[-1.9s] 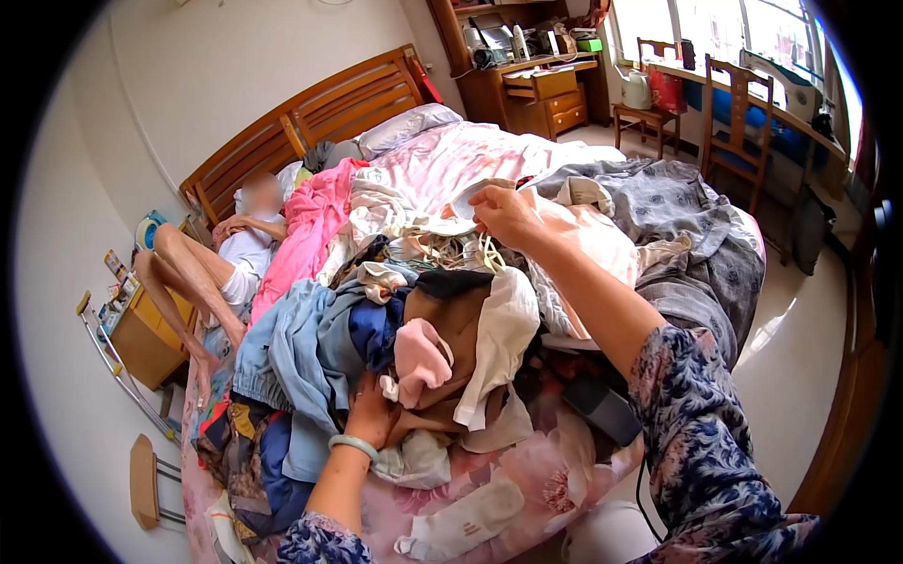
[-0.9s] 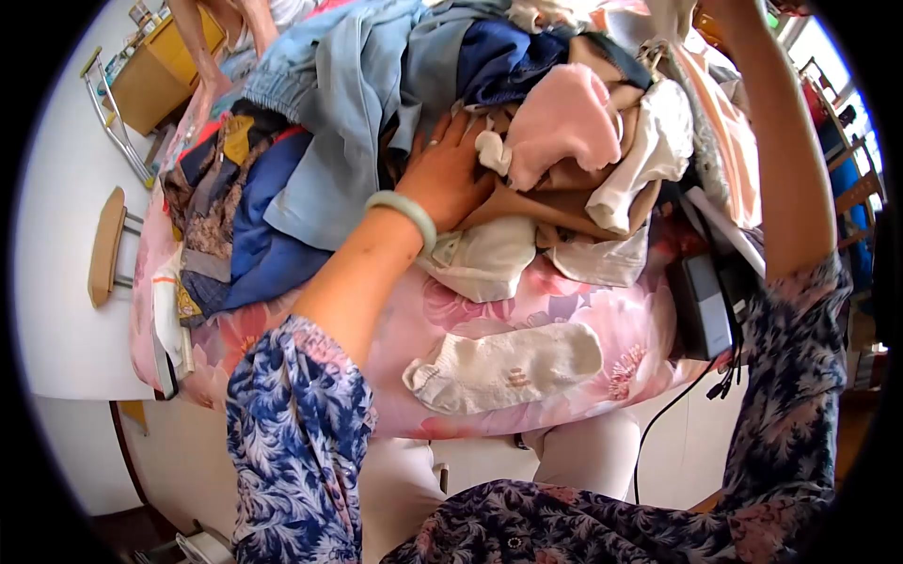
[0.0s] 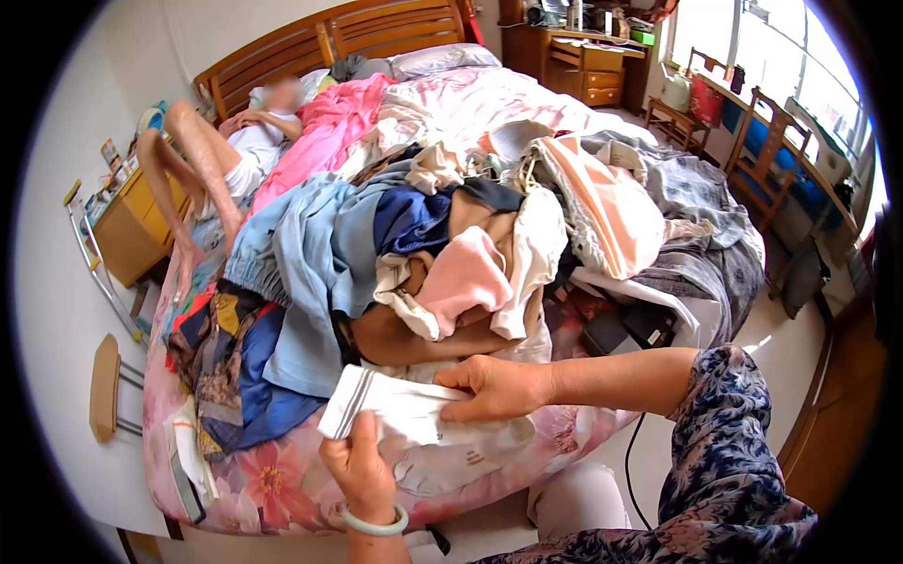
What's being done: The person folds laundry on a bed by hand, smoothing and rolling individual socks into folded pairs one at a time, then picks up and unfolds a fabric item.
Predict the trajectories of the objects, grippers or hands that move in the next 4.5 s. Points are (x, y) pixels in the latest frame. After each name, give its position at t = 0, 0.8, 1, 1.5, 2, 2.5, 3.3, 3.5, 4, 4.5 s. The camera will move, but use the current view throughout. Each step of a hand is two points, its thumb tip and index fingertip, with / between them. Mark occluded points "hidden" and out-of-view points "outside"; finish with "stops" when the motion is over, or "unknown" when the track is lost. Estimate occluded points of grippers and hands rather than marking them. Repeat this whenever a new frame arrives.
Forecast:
white sock with dark cuff stripes: (409, 409) (292, 408) (300, 440) (463, 451) (468, 450) (493, 439) (487, 450) (498, 447) (471, 458) (419, 498)
left hand: (362, 413)/(369, 402) (289, 437)/(286, 421) (269, 443)/(272, 431) (416, 476)/(404, 464) (490, 478)/(481, 450) (532, 488)/(525, 439) (502, 502)/(463, 451) (508, 501)/(475, 454) (505, 496)/(477, 453) (490, 495)/(476, 464)
right hand: (448, 421)/(441, 405) (301, 359)/(299, 351) (339, 439)/(349, 426) (535, 401)/(532, 385) (524, 411)/(527, 403) (534, 389)/(532, 392) (548, 395)/(553, 393) (530, 407)/(536, 404) (548, 381)/(552, 382) (431, 307)/(434, 293)

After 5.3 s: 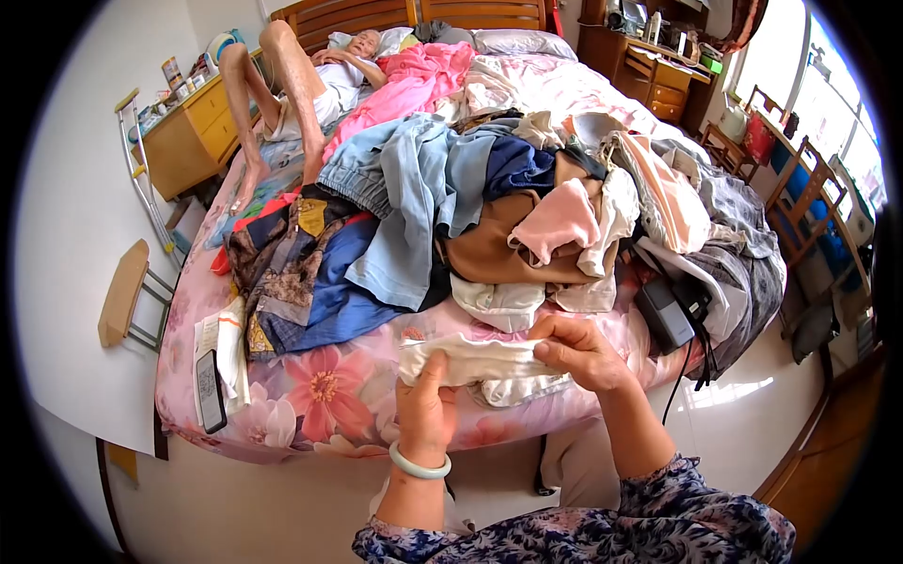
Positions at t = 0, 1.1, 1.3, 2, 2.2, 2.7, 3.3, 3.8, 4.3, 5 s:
white sock with dark cuff stripes: (477, 360) (508, 361) (511, 362) (499, 366) (488, 363) (502, 360) (490, 363) (484, 363) (478, 368) (492, 363)
left hand: (428, 353)/(435, 334) (521, 380)/(513, 345) (522, 385)/(514, 346) (538, 388)/(535, 365) (529, 381)/(524, 358) (545, 382)/(530, 347) (515, 371)/(503, 338) (516, 371)/(509, 345) (507, 376)/(501, 354) (464, 372)/(449, 339)
right hand: (539, 347)/(532, 352) (549, 332)/(542, 342) (551, 328)/(544, 338) (544, 338)/(533, 342) (533, 361)/(528, 366) (556, 327)/(538, 331) (553, 338)/(545, 354) (531, 365)/(536, 359) (537, 409)/(539, 404) (573, 333)/(567, 336)

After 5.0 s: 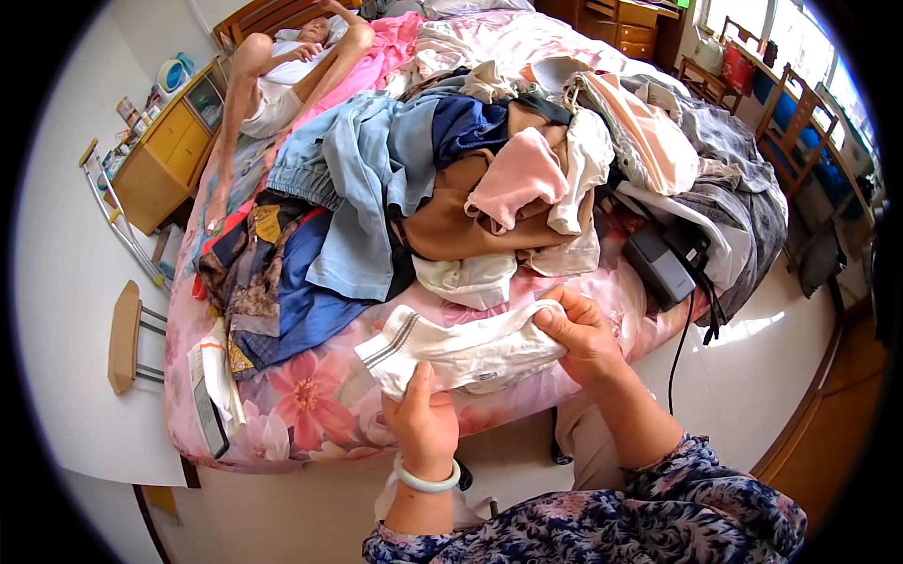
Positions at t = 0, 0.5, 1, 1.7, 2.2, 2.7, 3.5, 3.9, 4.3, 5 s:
white sock with dark cuff stripes: (463, 350) (487, 342) (518, 342) (515, 343) (524, 333) (541, 329) (494, 346) (507, 339) (502, 338) (493, 339)
left hand: (424, 369)/(405, 334) (425, 366)/(422, 327) (465, 362)/(455, 348) (456, 356)/(442, 342) (531, 371)/(533, 345) (570, 394)/(561, 339) (568, 382)/(560, 338) (552, 374)/(539, 332) (558, 375)/(527, 333) (493, 360)/(483, 328)
right hand: (544, 310)/(538, 312) (565, 286)/(558, 287) (576, 285)/(576, 282) (570, 300)/(578, 287) (578, 299)/(593, 294) (592, 292)/(599, 293) (537, 323)/(538, 323) (565, 315)/(551, 309) (562, 327)/(546, 305) (525, 335)/(519, 320)

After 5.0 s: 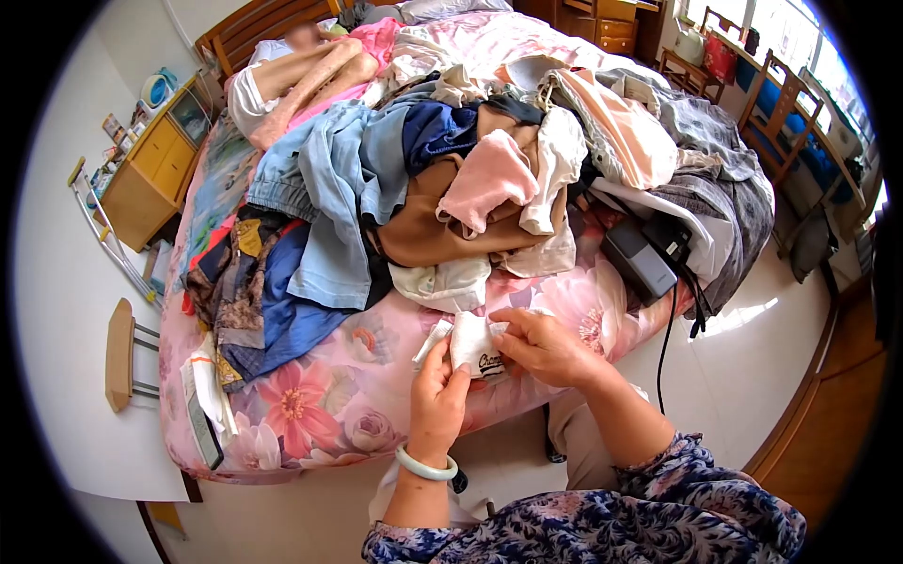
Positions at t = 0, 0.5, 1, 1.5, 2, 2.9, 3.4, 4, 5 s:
white sock with dark cuff stripes: (468, 345) (461, 344) (468, 378) (460, 355) (447, 352) (474, 368) (482, 392) (491, 390) (433, 361)
white sock with dark cuff stripes: (468, 343) (461, 341) (468, 375) (460, 351) (446, 350) (474, 368) (477, 389) (485, 384) (433, 361)
left hand: (469, 363)/(458, 333) (478, 360)/(478, 336) (424, 365)/(413, 338) (446, 360)/(438, 367) (443, 364)/(431, 345) (470, 383)/(439, 359) (477, 405)/(464, 378) (493, 394)/(484, 372) (445, 358)/(409, 329)
right hand: (500, 338)/(494, 323) (483, 345)/(466, 329) (487, 369)/(462, 336) (470, 364)/(480, 332) (468, 376)/(461, 342) (485, 366)/(472, 348) (501, 355)/(475, 349) (492, 361)/(488, 358) (485, 349)/(468, 324)

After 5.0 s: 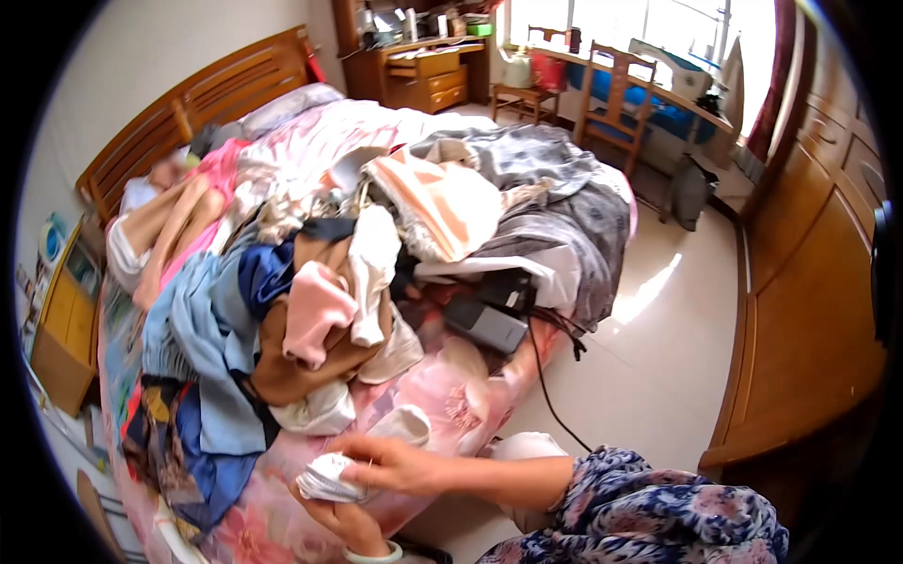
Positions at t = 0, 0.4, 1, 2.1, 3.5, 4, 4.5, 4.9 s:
white sock with dark cuff stripes: (332, 478) (340, 475) (354, 478) (234, 558) stops
white sock with dark cuff stripes: (332, 478) (340, 475) (354, 478) (234, 558) stops
white sock with orange trim: (172, 537) (172, 537) (172, 537) (172, 537) (356, 484) (362, 462) (350, 468) (357, 464)
left hand: (329, 478)/(296, 460) (344, 478)/(330, 462) (316, 481)/(329, 469) outside (366, 518)/(343, 494) (323, 498)/(321, 487) (296, 490)/(300, 486) (311, 486)/(313, 489)
right hand: (348, 466)/(331, 447) (353, 475)/(335, 450) (357, 478)/(341, 449) (396, 372)/(384, 373) (348, 478)/(330, 465) (364, 434)/(355, 409) (361, 444)/(351, 423) (359, 420)/(356, 415)

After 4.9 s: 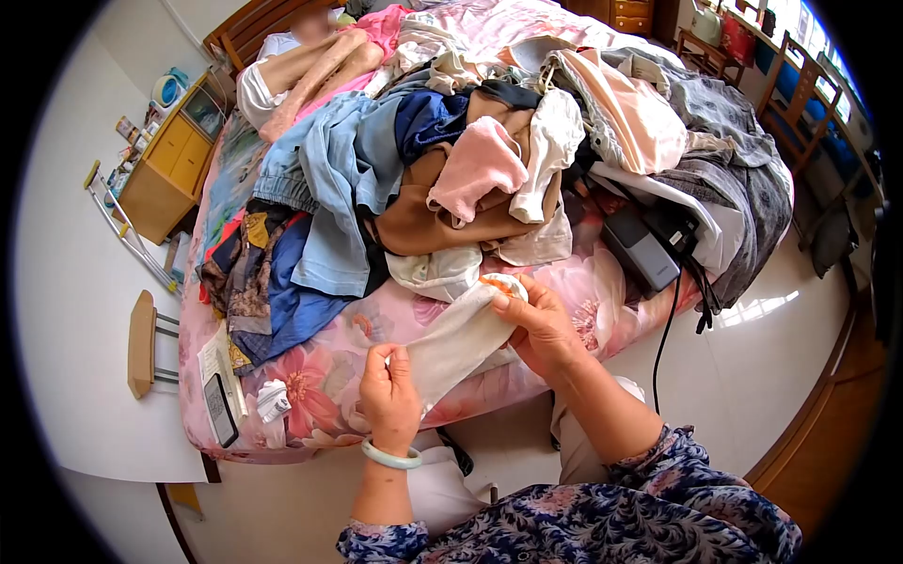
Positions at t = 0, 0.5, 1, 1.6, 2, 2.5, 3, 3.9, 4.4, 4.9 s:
white sock with orange trim: (454, 343) (459, 336) (448, 345) (468, 335) (454, 348) (447, 367) (461, 374) (443, 369) (441, 363) (450, 367)
left hand: (400, 350)/(401, 354) (387, 356)/(393, 362) (392, 353)/(395, 358) (451, 329)/(447, 311) (435, 326)/(438, 318) (433, 336)/(434, 341) (439, 332)/(441, 326) (403, 327)/(406, 331) (369, 336)/(399, 322) (410, 346)/(438, 363)
right hand: (495, 295)/(490, 289) (517, 276)/(508, 279) (500, 294)/(487, 283) (493, 316)/(480, 291) (472, 333)/(472, 325) (463, 334)/(460, 331) (466, 312)/(464, 319) (441, 328)/(441, 337) (441, 315)/(431, 324) (416, 334)/(444, 338)

